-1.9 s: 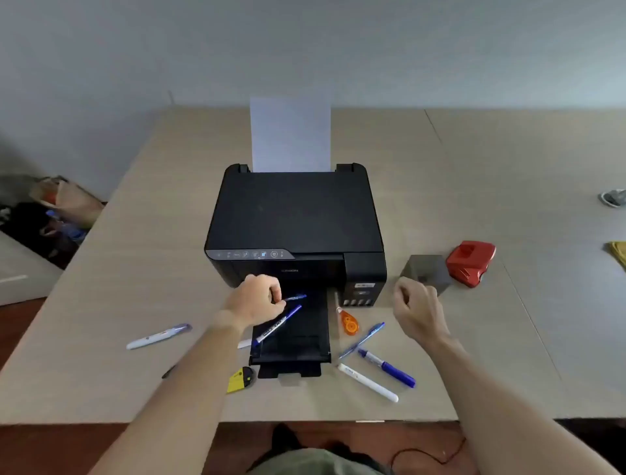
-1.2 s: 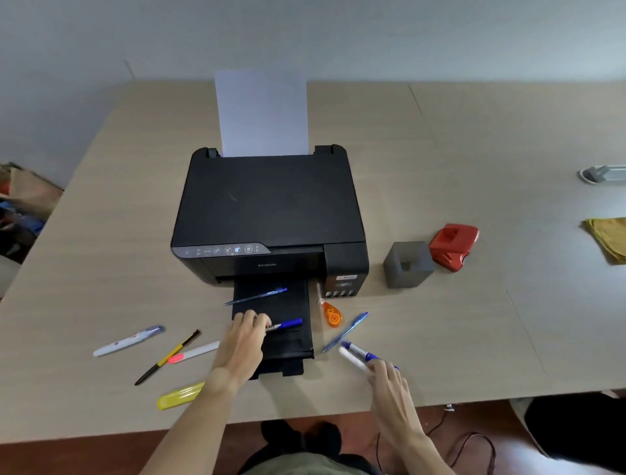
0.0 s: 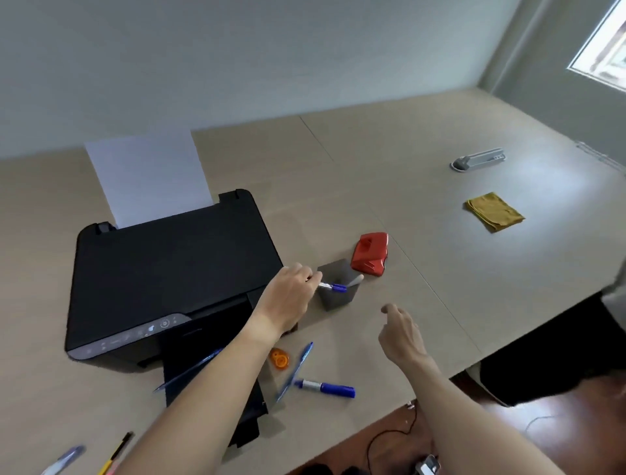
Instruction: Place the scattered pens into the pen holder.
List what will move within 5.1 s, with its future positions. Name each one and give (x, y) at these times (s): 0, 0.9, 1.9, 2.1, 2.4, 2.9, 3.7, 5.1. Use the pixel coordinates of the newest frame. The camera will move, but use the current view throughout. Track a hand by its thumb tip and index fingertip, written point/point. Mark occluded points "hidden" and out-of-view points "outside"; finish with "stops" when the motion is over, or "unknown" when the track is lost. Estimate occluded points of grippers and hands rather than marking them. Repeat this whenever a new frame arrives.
white pen with blue cap: (326, 286) (344, 286) hidden hidden hidden hidden hidden hidden
thick blue marker: (327, 389) (325, 390) (366, 265) (360, 268) (346, 277) stops
blue ballpoint pen: (295, 371) (311, 349) (326, 341) (336, 314) (337, 287) hidden hidden hidden
blue ballpoint pen: (190, 369) (190, 369) (190, 369) (190, 369) (190, 369) (190, 369) (193, 363) (311, 343)
orange correction tape: (280, 358) (280, 358) (280, 358) (280, 358) (280, 358) (276, 359) (270, 359) (346, 278)
left hand: (298, 292)/(313, 280) (298, 350)/(309, 345) (319, 343)/(317, 349) (315, 327)/(324, 319) (316, 292)/(321, 285) (311, 324)/(315, 327) (164, 410)/(166, 392) (293, 345)/(297, 347)
right hand: (392, 328)/(385, 310) (341, 392)/(347, 378) (400, 265)/(389, 257) (385, 264)/(373, 258) (402, 283)/(390, 277) (384, 330)/(377, 334) (273, 360)/(276, 348) (345, 286)/(347, 275)

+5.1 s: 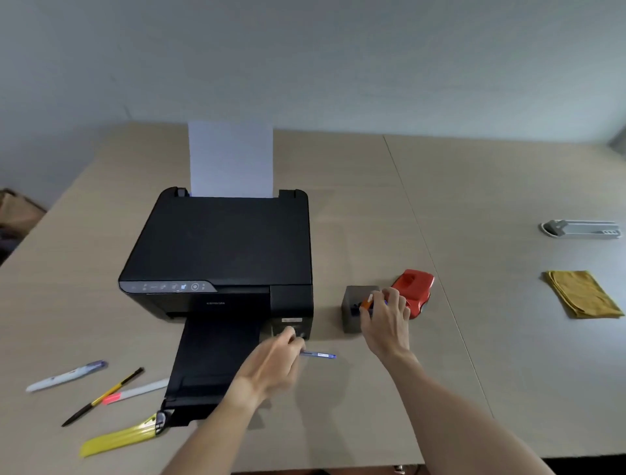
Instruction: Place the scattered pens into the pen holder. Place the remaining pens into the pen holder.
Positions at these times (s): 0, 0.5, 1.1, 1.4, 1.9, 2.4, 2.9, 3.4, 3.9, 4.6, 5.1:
blue ballpoint pen: (311, 355) (360, 293) hidden hidden hidden hidden hidden hidden hidden hidden hidden
yellow utility knife: (123, 436) (123, 436) (123, 436) (123, 436) (128, 432) (78, 427) (149, 361) (314, 329) (340, 296) (363, 300) (371, 300)
white highlighter with pink cap: (136, 392) (136, 392) (136, 392) (136, 392) (140, 390) (116, 367) (204, 330) (359, 312) (379, 304) (371, 311) (371, 311)
left hand: (293, 350)/(298, 354) (330, 290)/(341, 292) (290, 339)/(297, 342) (171, 387)/(176, 387) (105, 468)/(103, 443) (51, 446)/(48, 434) (133, 329)/(135, 353) (320, 310)/(314, 327) (351, 283)/(346, 289) (371, 286)/(366, 278) (249, 354)/(249, 360)
right hand: (365, 312)/(372, 302) (409, 300)/(409, 313) (352, 354)/(356, 370) (262, 351)/(267, 366) (154, 385)/(142, 381) (114, 375)/(109, 375) (193, 333)/(194, 345) (358, 311)/(360, 314) (379, 303)/(384, 296) (403, 349)/(398, 336) (309, 341)/(311, 353)

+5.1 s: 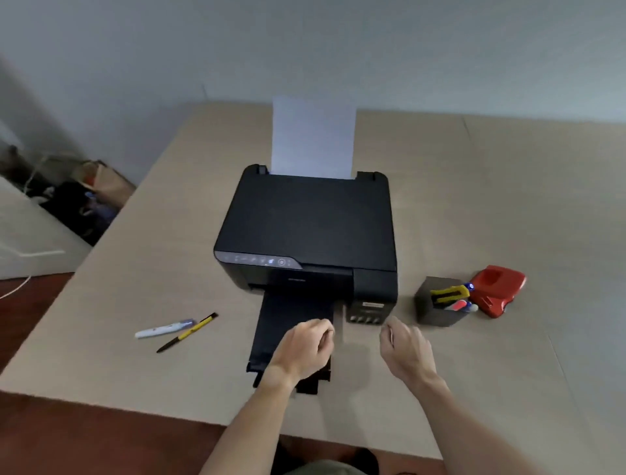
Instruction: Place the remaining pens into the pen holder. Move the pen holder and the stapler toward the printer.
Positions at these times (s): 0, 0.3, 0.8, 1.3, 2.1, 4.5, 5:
white correction pen with bluish cap: (165, 329) (165, 329) (173, 330) (173, 323) (290, 302) hidden hidden
yellow and black pen: (188, 332) (188, 332) (178, 333) (184, 337) (316, 326) hidden hidden
gray square pen holder: (441, 302) (441, 302) (441, 302) (441, 302) (441, 302) (437, 299) (415, 257)
red hole punch stapler: (497, 290) (497, 290) (497, 290) (497, 290) (497, 290) hidden (471, 266)
left hand: (329, 333)/(328, 339) (219, 336)/(220, 338) (141, 344)/(148, 331) (145, 336)/(152, 331) (297, 284)/(293, 299) (448, 296)/(448, 268) (421, 250)/(421, 231)
right hand: (387, 329)/(390, 341) (288, 318)/(289, 327) (212, 327)/(196, 316) (221, 324)/(206, 321) (327, 311)/(329, 318) unknown

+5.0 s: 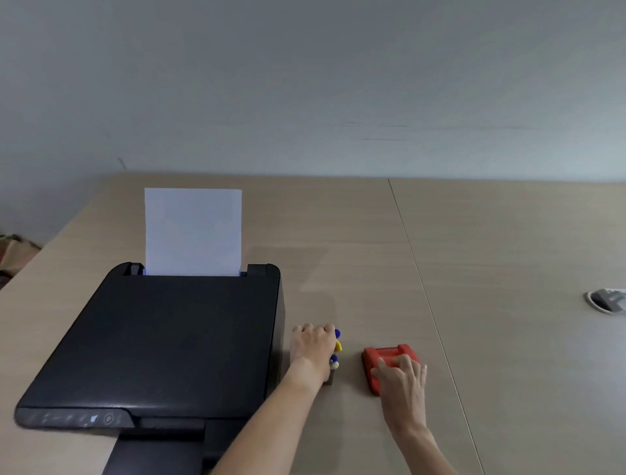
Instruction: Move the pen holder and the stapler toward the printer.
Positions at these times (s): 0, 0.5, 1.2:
gray square pen holder: (324, 362) (317, 325) (317, 316)
red hole punch stapler: (390, 367) (355, 323) (351, 318)
left hand: (321, 361)/(321, 335) (318, 318)/(316, 296) (323, 320)/(317, 279)
right hand: (379, 385)/(379, 376) (349, 333)/(341, 328) (348, 334)/(346, 320)

